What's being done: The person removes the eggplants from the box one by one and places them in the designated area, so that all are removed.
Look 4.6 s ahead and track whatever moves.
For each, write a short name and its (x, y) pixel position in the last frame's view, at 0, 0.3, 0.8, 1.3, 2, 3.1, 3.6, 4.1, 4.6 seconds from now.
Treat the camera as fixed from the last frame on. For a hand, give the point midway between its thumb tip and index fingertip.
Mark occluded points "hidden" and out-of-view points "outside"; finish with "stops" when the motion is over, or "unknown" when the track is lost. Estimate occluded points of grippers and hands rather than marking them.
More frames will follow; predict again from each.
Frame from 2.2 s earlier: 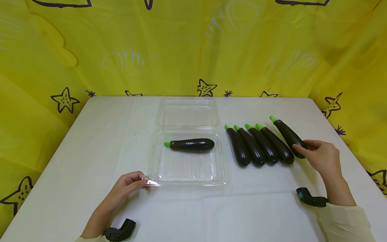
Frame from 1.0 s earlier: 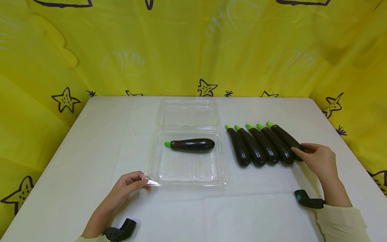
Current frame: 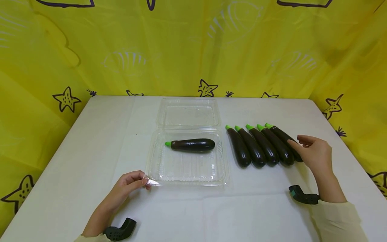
right hand: (298, 139) (287, 137) (271, 136) (255, 138) (234, 140) (210, 144) (205, 145) stops

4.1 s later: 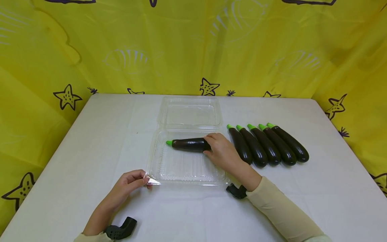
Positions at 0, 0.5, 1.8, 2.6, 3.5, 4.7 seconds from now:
dark purple eggplant: (193, 144) (193, 143) (204, 129) (230, 122) (268, 123) (309, 131)
right hand: (207, 146) (207, 146) (220, 138) (246, 135) (283, 135) (322, 143)

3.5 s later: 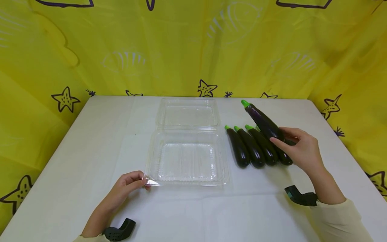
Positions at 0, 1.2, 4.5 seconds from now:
dark purple eggplant: (264, 123) (305, 131) (296, 139)
right hand: (279, 135) (318, 143) (312, 147)

